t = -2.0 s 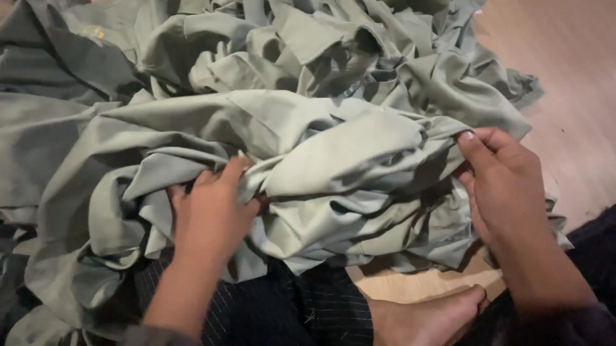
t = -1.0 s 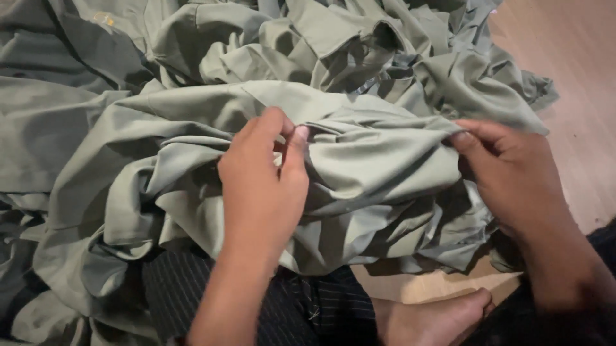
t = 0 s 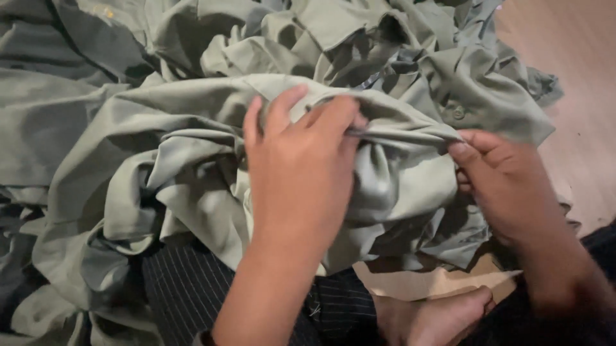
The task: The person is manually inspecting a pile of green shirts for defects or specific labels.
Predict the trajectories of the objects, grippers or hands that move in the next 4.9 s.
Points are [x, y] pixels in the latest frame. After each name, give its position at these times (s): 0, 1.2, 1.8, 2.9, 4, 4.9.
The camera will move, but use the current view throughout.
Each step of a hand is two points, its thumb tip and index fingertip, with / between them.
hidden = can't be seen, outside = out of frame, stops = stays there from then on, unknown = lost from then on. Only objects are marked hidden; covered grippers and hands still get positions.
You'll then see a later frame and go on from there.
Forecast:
green long-sleeved shirt: [260, 173] [262, 178] [271, 173] [263, 189] [259, 190] [263, 187]
left hand: [348, 134]/[354, 130] [391, 207]/[368, 146] [267, 176]/[263, 187] [397, 178]/[381, 170] [354, 175]/[345, 169] [357, 149]/[357, 153]
right hand: [453, 147]/[435, 148] [417, 185]/[419, 179] [523, 125]/[518, 124] [406, 214]/[398, 207] [457, 137]/[461, 141] [467, 148]/[472, 146]

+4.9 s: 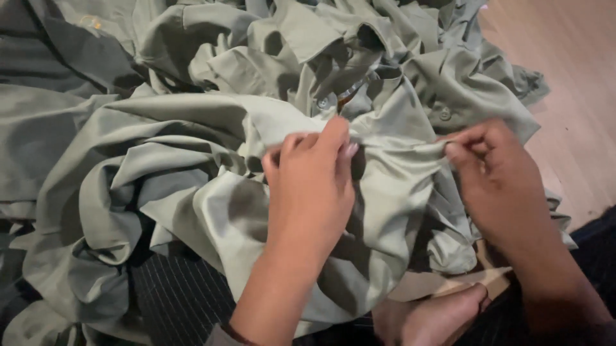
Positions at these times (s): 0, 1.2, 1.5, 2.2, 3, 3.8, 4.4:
left hand: [342, 152]/[342, 156] [328, 147]/[330, 181] [329, 147]/[342, 177] [311, 164]/[298, 182] [335, 165]/[347, 173] [401, 181]/[363, 133] [283, 214]/[298, 193]
right hand: [452, 147]/[457, 145] [393, 166]/[369, 176] [372, 179]/[366, 164] [422, 158]/[435, 148] [409, 163]/[389, 149] [399, 192]/[390, 185] [462, 143]/[449, 160]

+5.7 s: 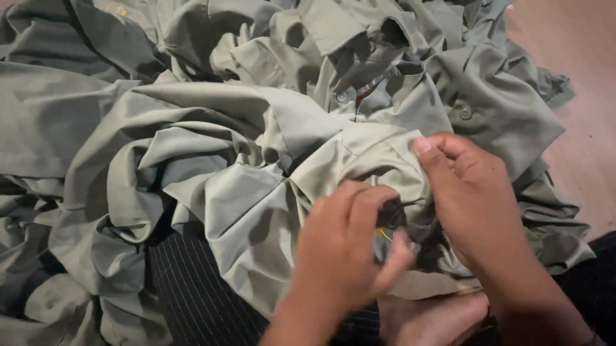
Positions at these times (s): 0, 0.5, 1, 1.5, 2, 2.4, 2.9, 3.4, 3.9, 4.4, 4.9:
left hand: [400, 230]/[391, 195] [350, 182]/[358, 185] [343, 166]/[328, 163] [344, 227]/[344, 193] [295, 200]/[289, 173] [375, 146]/[310, 83] [275, 144]/[254, 138] [312, 158]/[308, 140] [279, 142]/[276, 152] [372, 185]/[366, 183] [386, 159]/[394, 159]
right hand: [420, 142]/[412, 169] [383, 167]/[374, 156] [393, 204]/[381, 184] [401, 153]/[393, 146] [456, 152]/[452, 137] [395, 195]/[415, 194] [473, 137]/[487, 100] [399, 174]/[398, 151] [351, 248]/[362, 247] [384, 174]/[404, 177] [403, 159]/[412, 162]

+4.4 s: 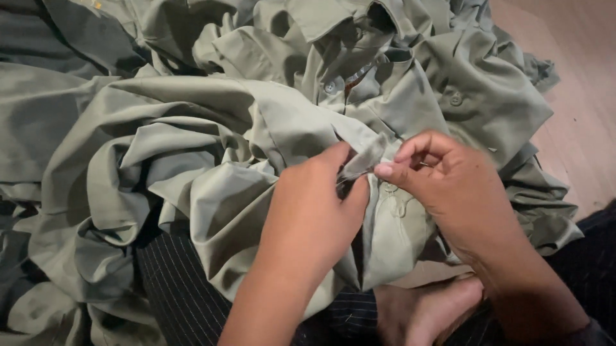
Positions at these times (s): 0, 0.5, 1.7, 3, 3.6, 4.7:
left hand: [364, 178]/[357, 175] [377, 150]/[386, 150] [356, 171]/[341, 174] [378, 210]/[376, 198] [341, 168]/[315, 182] [392, 208]/[383, 193]
right hand: [376, 166]/[396, 169] [395, 149]/[403, 153] [384, 189]/[388, 175] [399, 195]/[397, 177] [397, 210]/[394, 195] [400, 200]/[403, 171]

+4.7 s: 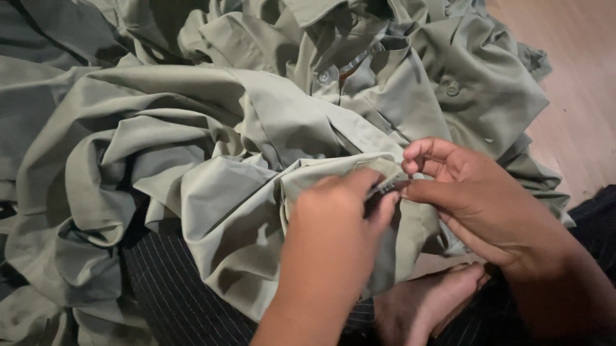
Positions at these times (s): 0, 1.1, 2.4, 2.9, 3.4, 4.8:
left hand: [390, 200]/[380, 185] [382, 203]/[380, 196] [368, 209]/[389, 173] [360, 181]/[365, 186] [369, 191]/[359, 187] [358, 133]/[350, 146]
right hand: [398, 192]/[401, 162] [400, 195]/[395, 164] [401, 189]/[378, 176] [386, 183]/[377, 178] [387, 187]/[386, 187] [393, 167]/[378, 166]

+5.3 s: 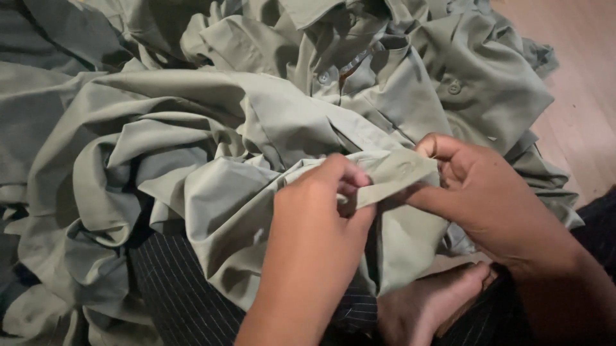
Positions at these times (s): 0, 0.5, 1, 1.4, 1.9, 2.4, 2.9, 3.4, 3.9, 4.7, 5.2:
green long-sleeved shirt: [243, 171] [243, 172] [245, 170] [243, 170] [249, 176] [260, 172] [255, 169] [247, 152] [271, 145] [288, 149] [274, 160]
left hand: [362, 208]/[369, 194] [341, 188]/[322, 176] [298, 151]/[296, 153] [295, 154]/[305, 146] [323, 163]/[291, 121] [315, 184]/[329, 163] [227, 161]/[174, 99] [280, 159]/[293, 142] [324, 182]/[314, 135] [306, 189]/[300, 147] [331, 176]/[331, 119]
right hand: [388, 192]/[404, 181] [415, 171]/[408, 128] [356, 223]/[343, 189] [352, 213]/[366, 209] [464, 131]/[443, 170] [374, 200]/[364, 136] [462, 136]/[450, 117] [335, 181]/[347, 106] [427, 140]/[412, 137] [466, 123]/[471, 14] [439, 123]/[425, 91]

